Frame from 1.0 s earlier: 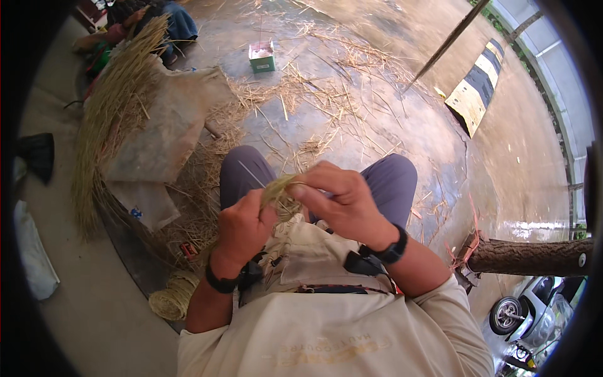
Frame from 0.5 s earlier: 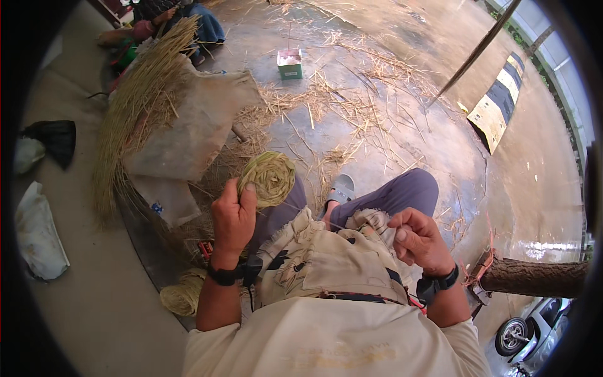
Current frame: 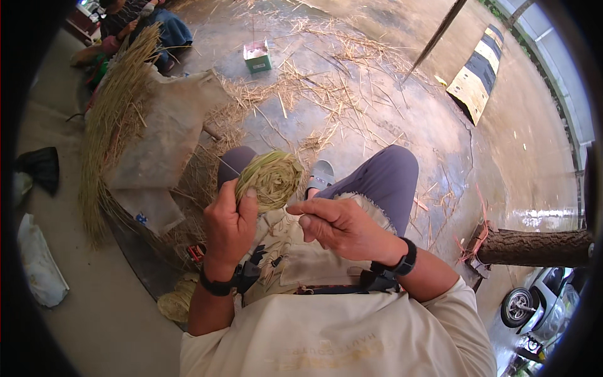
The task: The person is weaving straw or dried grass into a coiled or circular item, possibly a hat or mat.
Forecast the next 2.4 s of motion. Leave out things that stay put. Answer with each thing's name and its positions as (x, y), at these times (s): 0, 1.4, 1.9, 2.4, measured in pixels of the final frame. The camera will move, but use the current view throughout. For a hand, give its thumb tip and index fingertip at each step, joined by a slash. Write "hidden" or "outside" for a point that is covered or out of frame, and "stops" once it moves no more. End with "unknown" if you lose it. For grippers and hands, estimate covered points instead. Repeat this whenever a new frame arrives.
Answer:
round woven straw coil: (271, 180) (288, 188) stops
left hand: (249, 191)/(245, 183) (267, 198)/(262, 184) unknown
right hand: (303, 223)/(292, 215) (304, 219)/(305, 213) stops

